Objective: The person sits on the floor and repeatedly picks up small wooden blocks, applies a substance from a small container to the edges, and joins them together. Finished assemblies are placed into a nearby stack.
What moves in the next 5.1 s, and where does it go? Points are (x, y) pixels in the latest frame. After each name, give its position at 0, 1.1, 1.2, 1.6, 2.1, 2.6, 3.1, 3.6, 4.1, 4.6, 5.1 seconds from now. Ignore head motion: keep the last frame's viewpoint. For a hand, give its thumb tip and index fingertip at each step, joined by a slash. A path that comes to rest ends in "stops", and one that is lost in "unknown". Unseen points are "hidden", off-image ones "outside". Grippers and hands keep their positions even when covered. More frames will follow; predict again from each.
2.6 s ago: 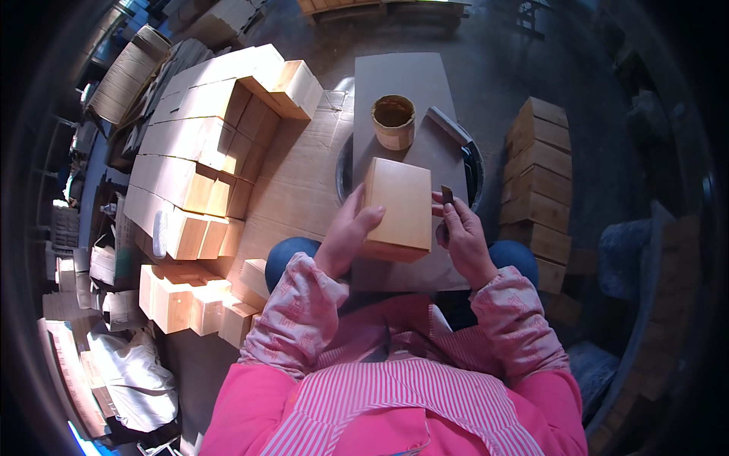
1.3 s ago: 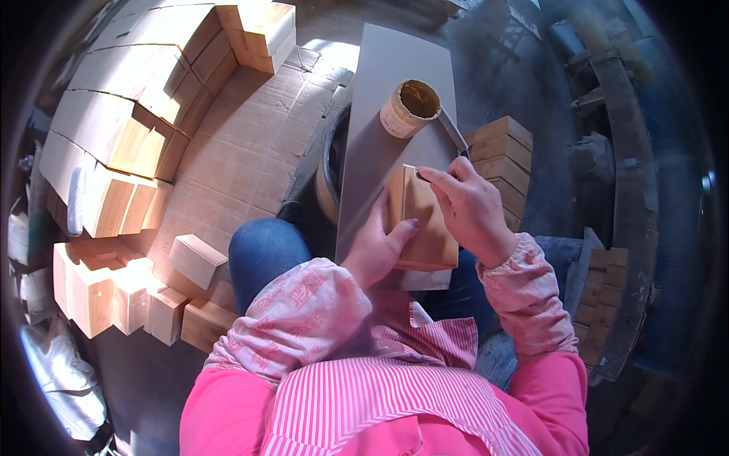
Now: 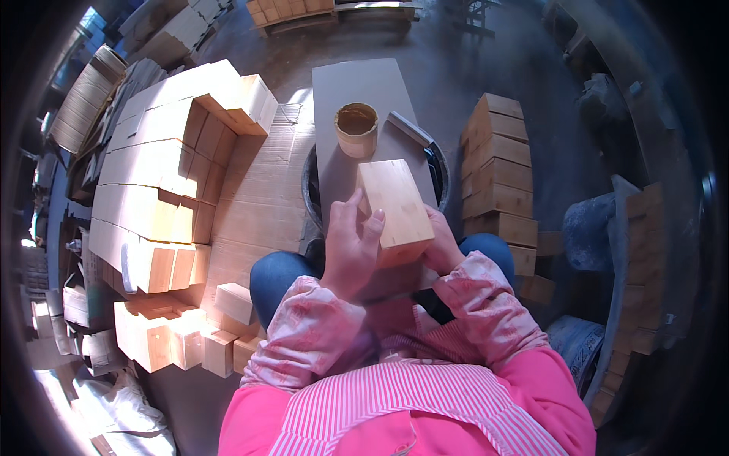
small wooden box: (394, 211) (395, 224) (395, 225) (397, 223) (395, 222) (396, 224) (397, 209) (387, 215) (388, 211) (383, 198) (384, 199)
small dark putty scraper: hidden (418, 180) (408, 180) (407, 177) (412, 179) (405, 175) (413, 189) (420, 200) (421, 194) (432, 221) (416, 224)
left hand: (381, 214)/(359, 190) (380, 237)/(360, 202) (382, 237)/(360, 202) (383, 236)/(360, 201) (382, 234)/(361, 200) (385, 240)/(361, 198) (389, 257)/(353, 181) (387, 261)/(341, 189) (389, 260)/(346, 184) (390, 240)/(347, 176) (390, 240)/(349, 174)
right hand: (407, 206)/(392, 203) (424, 189)/(417, 175) (420, 188)/(411, 177) (417, 183)/(410, 174) (421, 187)/(413, 177) (417, 178)/(409, 172) (416, 207)/(402, 197) (409, 214)/(398, 194) (407, 210)/(394, 194) (445, 231)/(434, 212) (431, 235)/(417, 219)

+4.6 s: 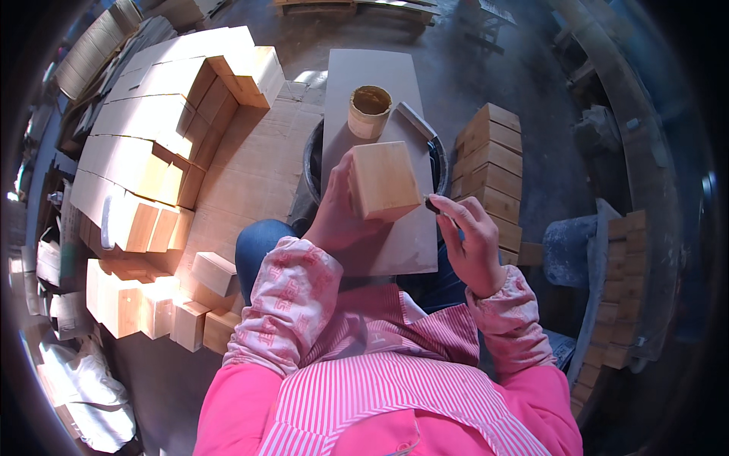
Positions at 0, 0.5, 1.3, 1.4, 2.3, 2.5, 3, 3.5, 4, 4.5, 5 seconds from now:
small wooden box: (384, 180) (384, 181) (386, 181) (389, 180) (402, 199) (400, 193) (398, 189) (407, 208) (401, 208) (406, 206) (411, 210)
small dark putty scraper: (433, 205) (418, 205) (409, 205) (424, 193) hidden hidden (426, 181) (452, 153) (452, 197) (442, 184) (448, 186)
left hand: (384, 223)/(351, 153) (384, 222)/(354, 152) (384, 223)/(357, 154) (384, 223)/(358, 151) (387, 223)/(392, 181) (375, 220)/(390, 193) (374, 200)/(368, 161) (383, 227)/(378, 184) (380, 214)/(385, 185) (390, 229)/(381, 178) (392, 256)/(389, 187)
right hand: (443, 217)/(436, 196) (430, 218)/(420, 200) (431, 212)/(422, 200) (438, 198)/(427, 185) (412, 197)/(397, 189) (409, 196)/(399, 179) (413, 193)/(405, 175) (456, 135)/(436, 135) (448, 190)/(432, 192) (434, 186)/(421, 183) (441, 185)/(424, 173)

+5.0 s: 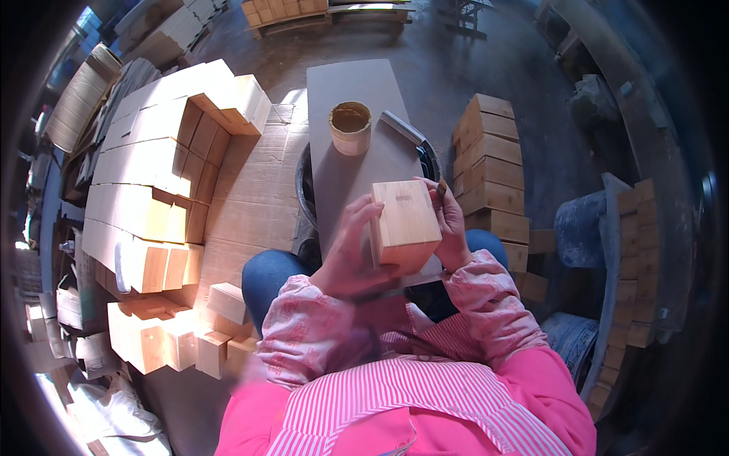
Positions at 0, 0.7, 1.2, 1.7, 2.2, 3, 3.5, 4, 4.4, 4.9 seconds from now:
small wooden box: (406, 223) (382, 222) (391, 232) (510, 108) (503, 105) stops
small wooden box: (215, 84) (215, 84) (215, 84) (215, 84) (215, 84) (216, 85) (214, 80) (180, 80) (247, 142) (364, 219)
small dark putty scraper: (442, 192) (432, 197) (430, 203) hidden hidden hidden hidden hidden hidden (432, 203)
left hand: (395, 270)/(379, 204) (340, 204)/(369, 201) (346, 206)/(365, 193) (362, 225)/(367, 209) (216, 155)/(219, 154) (205, 105)/(188, 93) (227, 90)/(185, 78) (235, 122)/(163, 102) (293, 197)/(221, 149) (348, 256)/(314, 184)
right hand: (434, 192)/(416, 182) (417, 199)/(403, 186) (412, 207)/(404, 206) (514, 119)/(523, 86) (519, 113)/(512, 88) (475, 194)/(473, 177) (473, 191)/(471, 176) (478, 182)/(476, 168) (415, 210)/(410, 205) (400, 224)/(403, 186)

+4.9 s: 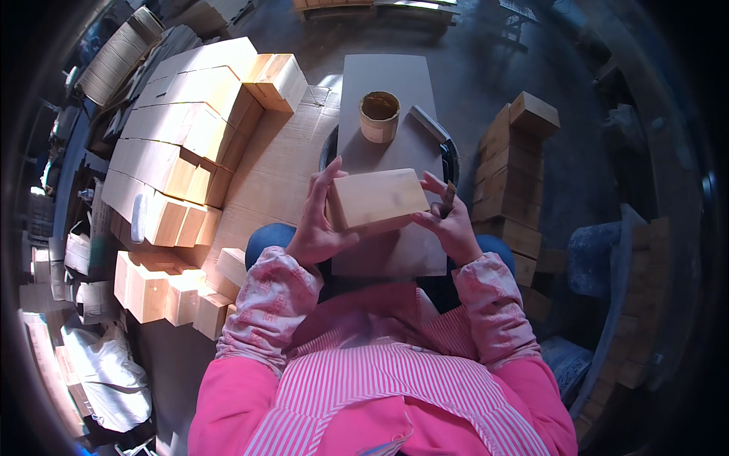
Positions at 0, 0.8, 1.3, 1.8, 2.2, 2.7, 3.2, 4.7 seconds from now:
small wooden box: (378, 202) (396, 193) (393, 192) (393, 192) (389, 194) (380, 194) (381, 200) (382, 202)
small dark putty scraper: (448, 199) (439, 186) (416, 187) (428, 177) (410, 186) (451, 159) (447, 186) (392, 159)
left hand: (358, 236)/(336, 162) (392, 236)/(370, 164) (395, 235)/(373, 164) (390, 237)/(373, 165) (388, 238)/(370, 166) (365, 228)/(355, 156) (355, 200)/(361, 167) (379, 197)/(358, 168)
right hand: (413, 215)/(422, 179) (445, 198)/(436, 178) (439, 212)/(417, 182) (447, 189)/(429, 180) (435, 203)/(413, 189) (456, 169)/(449, 154) (446, 197)/(432, 191) (406, 165)/(394, 157)

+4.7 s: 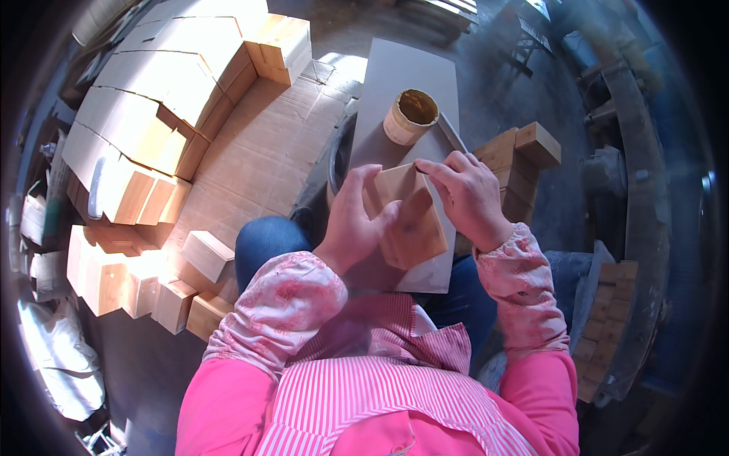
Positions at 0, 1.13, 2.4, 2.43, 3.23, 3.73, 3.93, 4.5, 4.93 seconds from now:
small wooden box: (408, 217) (419, 210) (427, 212) (427, 212) (427, 211) (422, 214) (424, 227) (410, 230) (418, 229)
small dark putty scraper: (419, 169) (461, 219) (445, 180) (445, 179) (450, 182) (469, 211) (461, 215) (438, 225) (443, 225)
left hand: (397, 206)/(378, 169) (414, 251)/(394, 182) (412, 253)/(405, 162) (413, 253)/(405, 162) (414, 250)/(406, 160) (407, 244)/(419, 191) (404, 267)/(424, 235) (402, 281)/(407, 248) (418, 283)/(411, 225)
right hand: (433, 178)/(422, 167) (453, 225)/(441, 202) (456, 194)/(449, 177) (457, 193)/(450, 177) (460, 191)/(455, 179) (461, 213)/(449, 207) (434, 231)/(426, 214) (423, 234)/(417, 215) (426, 232)/(416, 214)

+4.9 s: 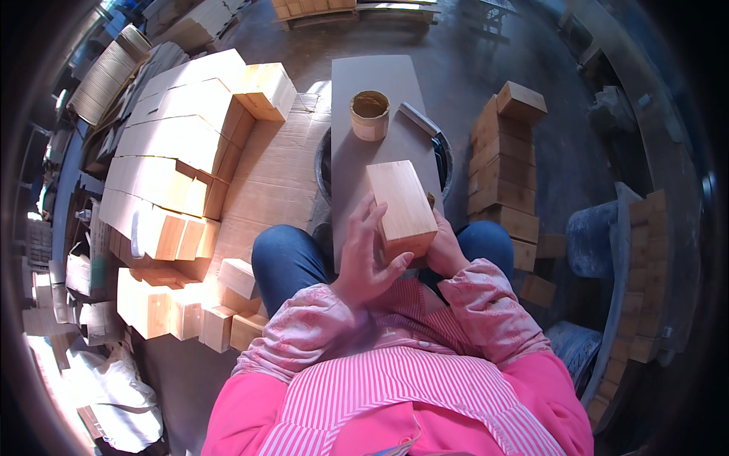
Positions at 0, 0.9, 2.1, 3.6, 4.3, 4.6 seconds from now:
small wooden box: (401, 209) (401, 192) (367, 192) (398, 180) (386, 174) (385, 175)
small dark putty scraper: (432, 202) (442, 204) (403, 180) (441, 178) (429, 121) (386, 112)
left hand: (407, 256)/(381, 202) (394, 235)/(359, 175) (352, 227)/(350, 172) (384, 217)/(369, 159) (376, 212)/(358, 156) (375, 216)/(357, 159)
right hand: (415, 211)/(406, 199) (434, 206)/(427, 186) (413, 191)/(403, 170) (443, 184)/(438, 176) (434, 128)/(428, 124) (389, 111)/(390, 110)

